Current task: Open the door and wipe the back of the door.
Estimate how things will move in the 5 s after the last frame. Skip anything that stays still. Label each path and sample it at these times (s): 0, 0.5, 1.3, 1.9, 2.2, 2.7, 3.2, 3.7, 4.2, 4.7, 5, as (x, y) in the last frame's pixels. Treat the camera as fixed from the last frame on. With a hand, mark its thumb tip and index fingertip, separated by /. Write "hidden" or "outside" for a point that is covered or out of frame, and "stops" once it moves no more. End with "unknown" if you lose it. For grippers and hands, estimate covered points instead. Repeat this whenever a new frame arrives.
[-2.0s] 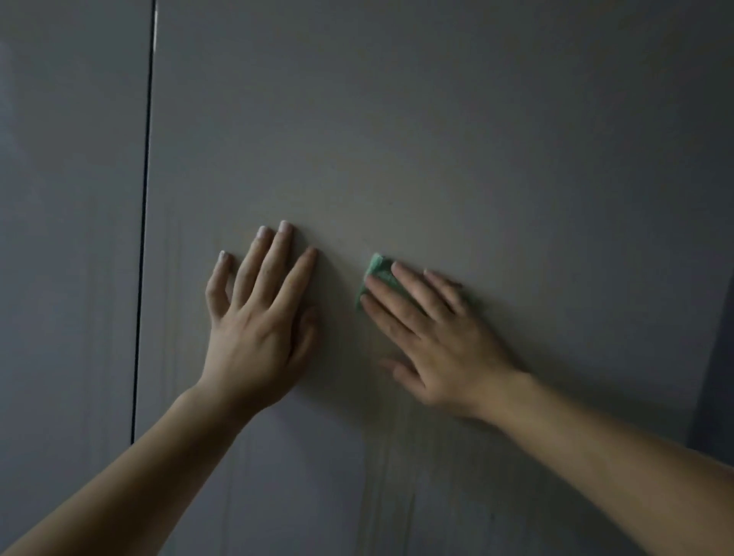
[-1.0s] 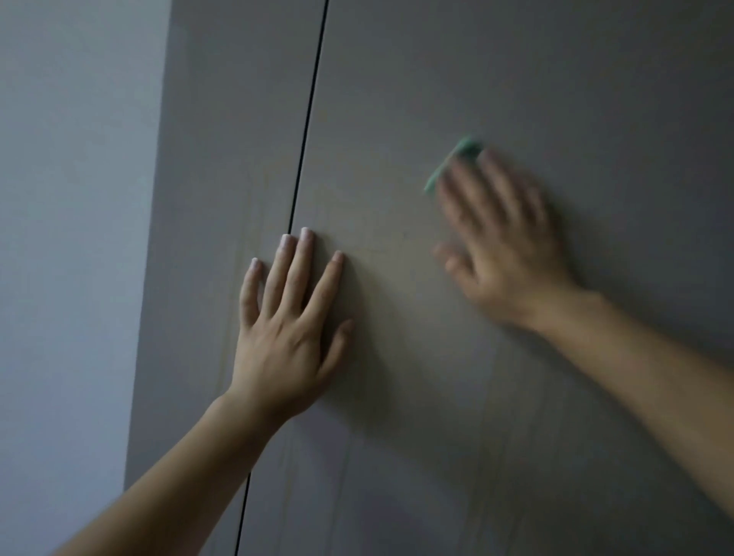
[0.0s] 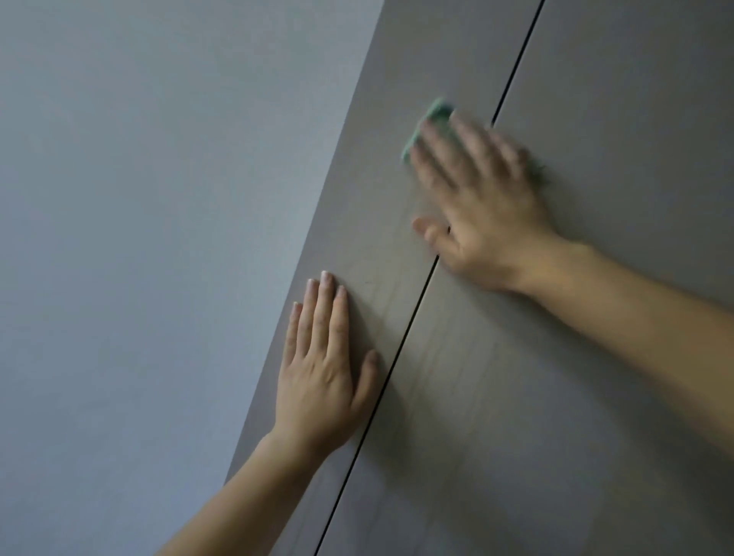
green cleaning cloth: (447, 142) (381, 247) (433, 253) (498, 386) (556, 346) (617, 427) (696, 449) outside outside outside outside
left hand: (369, 347)/(336, 286) (358, 378)/(325, 320) (366, 399)/(337, 343) (417, 406)/(406, 343) (456, 421)/(450, 352) (512, 440)/(498, 361) (563, 448)/(554, 370) (655, 468)/(660, 396) outside outside outside
right hand: (416, 215)/(419, 143) (390, 311)/(361, 253) (418, 321)/(408, 253) (487, 444)/(468, 381) (518, 404)/(537, 334) (578, 479)/(593, 412) (654, 494)/(673, 430) outside outside outside outside

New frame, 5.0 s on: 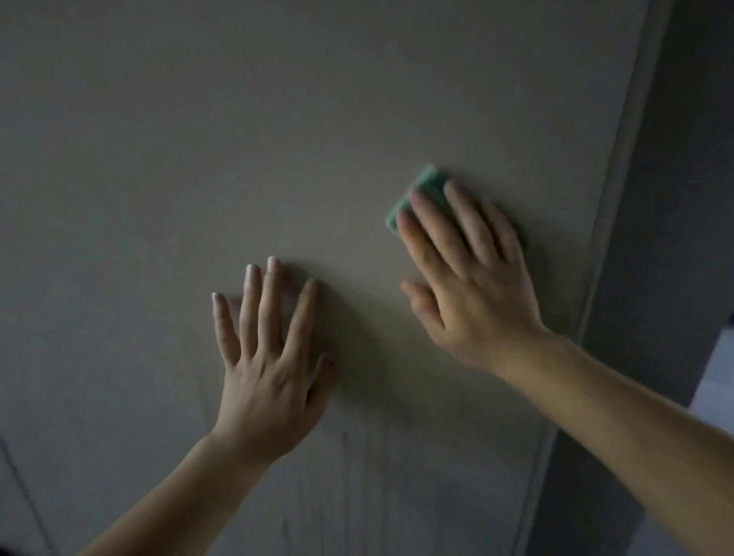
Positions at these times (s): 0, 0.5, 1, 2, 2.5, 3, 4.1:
green cleaning cloth: (431, 210) (430, 309) (473, 303) (398, 308) (323, 244) (200, 251) (41, 284)
left hand: (324, 343)/(301, 277) (323, 377)/(303, 310) (314, 444)/(306, 375) (308, 429)/(296, 369) (203, 416)/(185, 354) (130, 412)/(111, 349) outside
right hand: (405, 276)/(408, 203) (421, 358)/(402, 299) (432, 353)/(453, 295) (376, 366)/(381, 304) (291, 307)/(308, 244) (174, 316)/(182, 250) (51, 348)/(22, 284)

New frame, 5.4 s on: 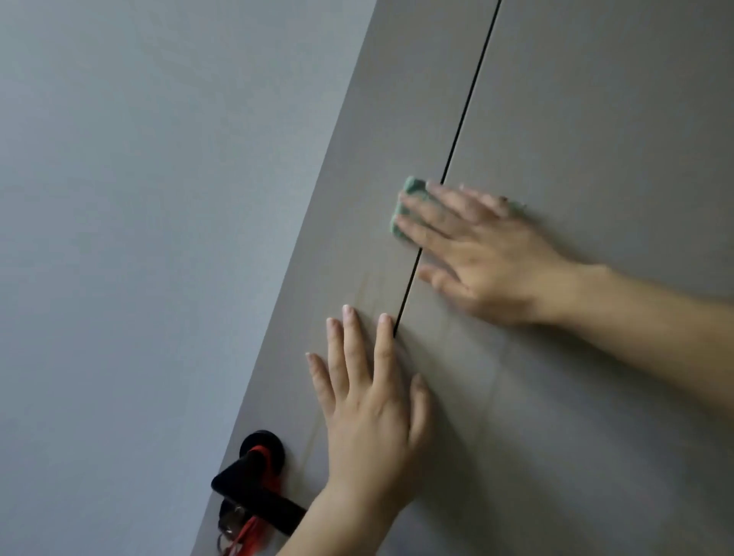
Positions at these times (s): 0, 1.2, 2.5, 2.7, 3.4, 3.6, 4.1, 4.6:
green cleaning cloth: (427, 212) (341, 300) (450, 351) (692, 284) outside outside outside outside
left hand: (417, 379)/(385, 317) (459, 484)/(428, 412) (463, 493)/(423, 414) (467, 496)/(427, 412) (607, 533)/(584, 438) (611, 539)/(584, 440) outside/(628, 483) outside/(665, 502)
right hand: (420, 271)/(402, 217) (335, 352)/(307, 300) (442, 405)/(411, 342) (658, 346)/(639, 258) (718, 523)/(689, 420) outside outside outside

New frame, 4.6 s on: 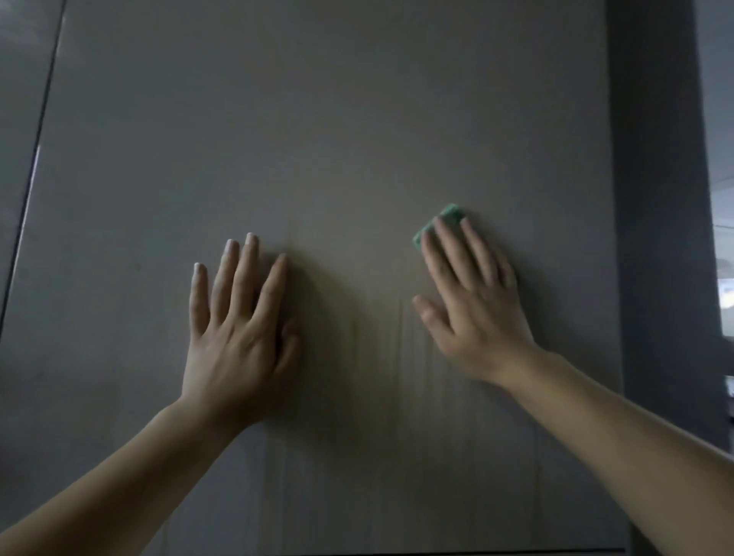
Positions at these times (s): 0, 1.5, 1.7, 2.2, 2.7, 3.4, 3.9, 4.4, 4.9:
green cleaning cloth: (447, 235) (414, 141) (510, 115) (527, 292) (464, 369) (434, 271) (355, 291) (314, 299) (253, 305)
left hand: (292, 322)/(279, 258) (352, 333)/(340, 274) (353, 332)/(340, 276) (352, 342)/(340, 285) (319, 374)/(308, 308) (262, 385)/(246, 323) (251, 388)/(242, 323) (209, 396)/(192, 332) (175, 411)/(157, 343)
right hand: (418, 296)/(430, 234) (402, 195)/(396, 136) (470, 151)/(491, 106) (489, 350)/(505, 289) (443, 436)/(446, 369) (393, 331)/(415, 269) (335, 361)/(332, 291) (295, 371)/(292, 299) (241, 374)/(229, 306)

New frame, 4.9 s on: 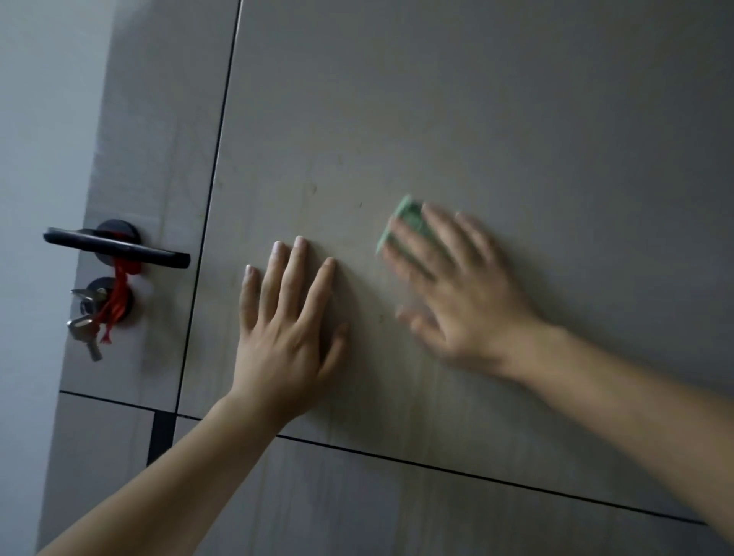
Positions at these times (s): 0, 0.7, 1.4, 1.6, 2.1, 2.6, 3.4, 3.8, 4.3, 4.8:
green cleaning cloth: (417, 233) (357, 171) (486, 181) (512, 86) (331, 129) (255, 197) (158, 125) (204, 200) (228, 195) (241, 256)
left hand: (341, 323)/(325, 260) (293, 327)/(280, 266) (306, 324)/(285, 264) (313, 320)/(292, 259) (312, 322)/(288, 261) (249, 344)/(218, 289) (247, 364)/(217, 306) (246, 367)/(217, 311) (244, 368)/(214, 310) (218, 426)/(195, 370)
right hand: (401, 298)/(393, 232) (348, 234)/(335, 177) (441, 240)/(463, 179) (447, 132)/(487, 79) (311, 198)/(310, 131) (265, 259)/(242, 208) (170, 177)/(145, 136) (226, 236)/(191, 210) (247, 239)/(212, 202) (249, 311)/(225, 261)

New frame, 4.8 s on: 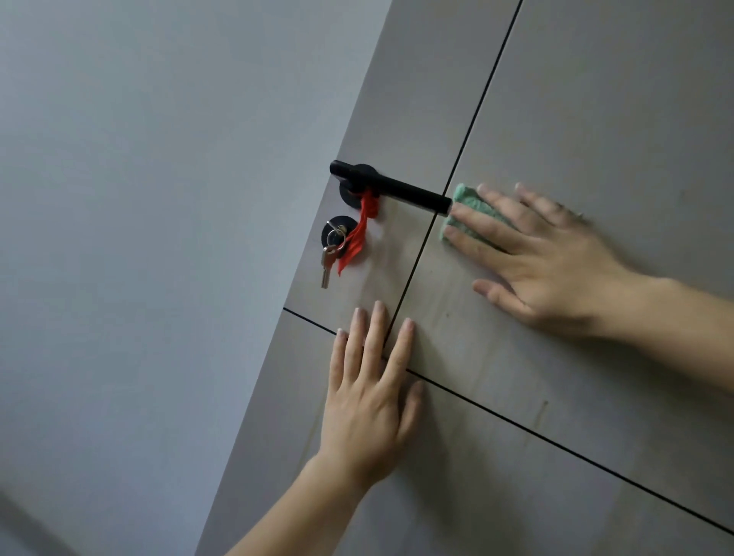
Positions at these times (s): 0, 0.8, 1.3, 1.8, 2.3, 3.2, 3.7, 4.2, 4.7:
green cleaning cloth: (479, 218) (379, 266) (491, 227) (479, 338) (606, 317) (697, 416) outside outside outside
left hand: (415, 379)/(403, 321) (384, 410)/(373, 357) (401, 398)/(387, 341) (417, 391)/(398, 333) (501, 367)/(494, 303) (553, 404)/(553, 336) (659, 449)/(673, 377) outside outside
right hand: (474, 275)/(456, 221) (372, 320)/(361, 272) (467, 292)/(468, 226) (473, 402)/(453, 339) (599, 378)/(577, 311) (667, 479)/(667, 401) outside outside outside

